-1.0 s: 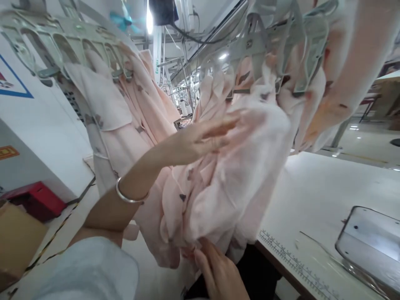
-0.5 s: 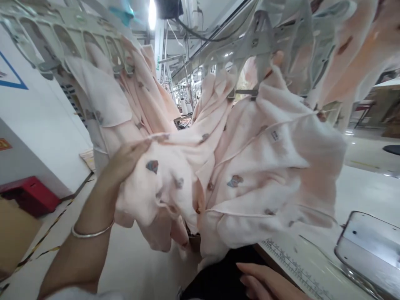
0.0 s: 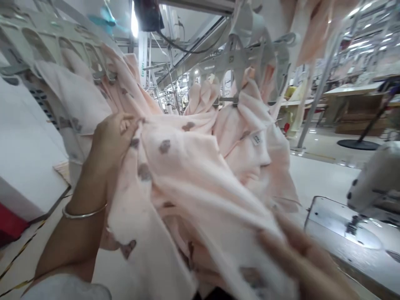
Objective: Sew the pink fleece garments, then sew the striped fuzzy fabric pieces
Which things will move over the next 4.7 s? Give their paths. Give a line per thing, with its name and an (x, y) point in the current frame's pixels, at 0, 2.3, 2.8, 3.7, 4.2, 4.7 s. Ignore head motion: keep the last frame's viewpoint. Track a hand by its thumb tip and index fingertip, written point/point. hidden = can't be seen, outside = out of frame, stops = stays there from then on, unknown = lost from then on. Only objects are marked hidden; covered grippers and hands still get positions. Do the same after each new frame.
pink fleece garment with bear print: (194, 187) (253, 180) (254, 181) (266, 192) (269, 189) (261, 181)
left hand: (144, 120)/(140, 122) (329, 256)/(342, 251) (320, 236)/(329, 245) outside outside (376, 281)/(367, 282)

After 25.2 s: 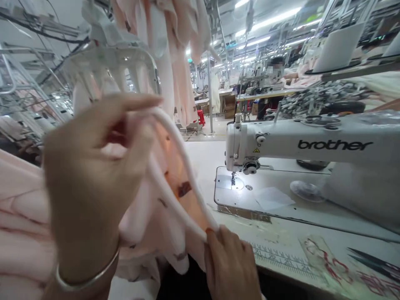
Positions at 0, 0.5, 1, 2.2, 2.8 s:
pink fleece garment with bear print: (153, 208) (165, 190) (160, 168) (167, 172) (174, 177)
right hand: (218, 254)/(209, 240) (247, 215)/(246, 220) unknown

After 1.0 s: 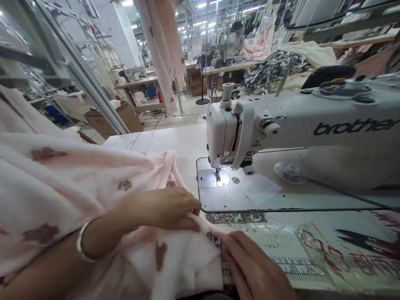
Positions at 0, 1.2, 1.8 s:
pink fleece garment with bear print: (106, 196) (118, 206) (136, 205)
left hand: (197, 228)/(192, 225) (236, 229)/(224, 225) (238, 210)/(234, 212)

